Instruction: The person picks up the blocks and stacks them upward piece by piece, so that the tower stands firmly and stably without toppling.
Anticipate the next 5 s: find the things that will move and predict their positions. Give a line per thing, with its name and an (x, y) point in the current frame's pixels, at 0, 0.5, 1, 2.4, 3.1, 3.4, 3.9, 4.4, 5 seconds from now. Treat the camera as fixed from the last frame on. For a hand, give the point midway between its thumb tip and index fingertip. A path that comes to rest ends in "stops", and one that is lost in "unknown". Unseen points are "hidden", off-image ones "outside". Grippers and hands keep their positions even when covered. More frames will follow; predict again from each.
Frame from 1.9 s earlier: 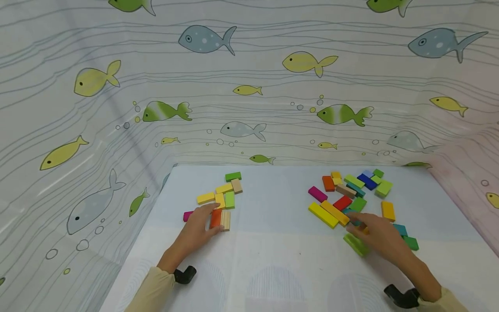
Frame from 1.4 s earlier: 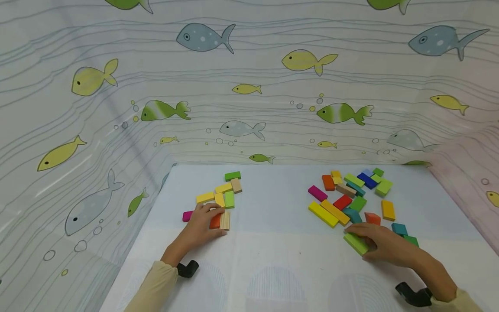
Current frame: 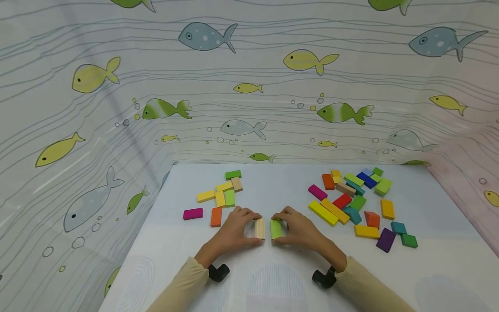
golden yellow block: (366, 231) (366, 231) (366, 231) (359, 235) (297, 226) (281, 228) stops
right hand: (268, 234) (262, 233) (291, 222) (353, 239) (290, 231) (275, 233) (287, 221) (342, 205) (333, 200)

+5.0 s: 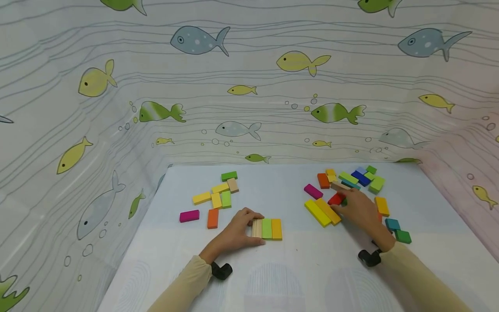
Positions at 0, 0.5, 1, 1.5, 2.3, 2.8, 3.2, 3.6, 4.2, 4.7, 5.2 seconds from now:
red block: (336, 199) (326, 200) (296, 218) (287, 228) stops
orange block: (213, 218) (213, 218) (213, 218) (213, 218) (214, 216) (214, 218) (221, 220) (231, 214) (274, 211) (284, 215) (282, 215)
left hand: (261, 231) (261, 231) (261, 231) (261, 231) (218, 216) (216, 220) (215, 222) (225, 219) (267, 214) (278, 216) (274, 217)
right hand: (328, 199) (321, 201) (290, 221) (281, 231) (282, 231) (282, 231) (282, 232) (283, 231) (285, 226) stops

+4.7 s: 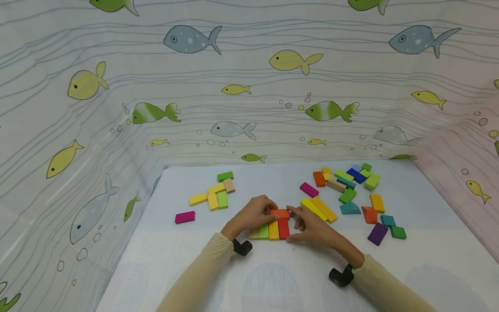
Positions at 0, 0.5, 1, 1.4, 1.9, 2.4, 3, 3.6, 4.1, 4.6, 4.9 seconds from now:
magenta block: (185, 218) (185, 218) (185, 218) (185, 218) (185, 217) (185, 217) (186, 213) (233, 209) (254, 211) (258, 213) (259, 214)
left hand: (274, 215) (270, 216) (271, 220) (253, 209) (201, 210) (180, 220) (178, 218) (224, 212) (246, 214) stops

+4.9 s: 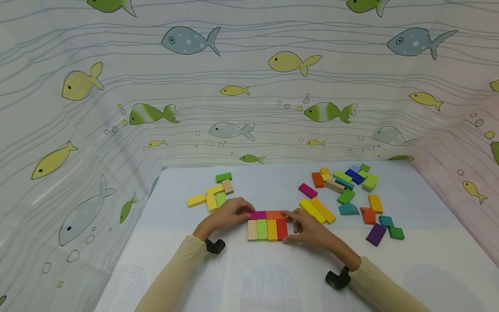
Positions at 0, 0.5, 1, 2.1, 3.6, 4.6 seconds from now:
pale yellow block: (211, 202) (211, 202) (211, 202) (221, 217) (280, 245) (279, 245)
left hand: (247, 214) (224, 204) (209, 203) (213, 219) (268, 250) (191, 201)

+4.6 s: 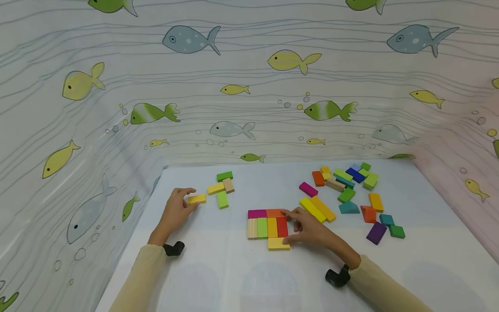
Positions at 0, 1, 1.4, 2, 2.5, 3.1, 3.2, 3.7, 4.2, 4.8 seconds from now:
pale yellow block: (197, 199) (213, 210) (246, 235) (257, 243) stops
light green block: (222, 199) (222, 199) (222, 199) (222, 199) (222, 199) (222, 199) (222, 199) (222, 200) (244, 213) (256, 225)
left hand: (192, 199) (205, 214) (237, 237) (249, 248) (250, 247) (220, 204) (217, 201) (218, 202) (239, 217) (252, 229)

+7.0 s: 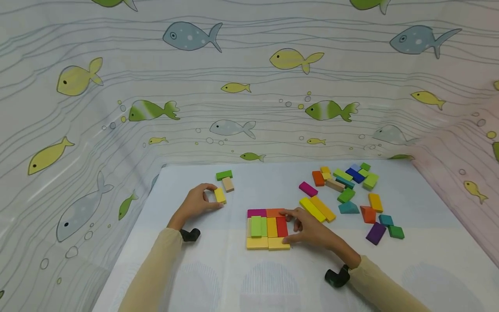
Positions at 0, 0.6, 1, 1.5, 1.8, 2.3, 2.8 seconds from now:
pale yellow block: (220, 196) (261, 212) (276, 221) (278, 225) stops
left hand: (215, 198) (256, 215) (272, 224) (274, 227) (260, 222) (247, 227) (246, 228)
right hand: (277, 227) (277, 227) (277, 226) (277, 226) (280, 222) (312, 211) (324, 217)

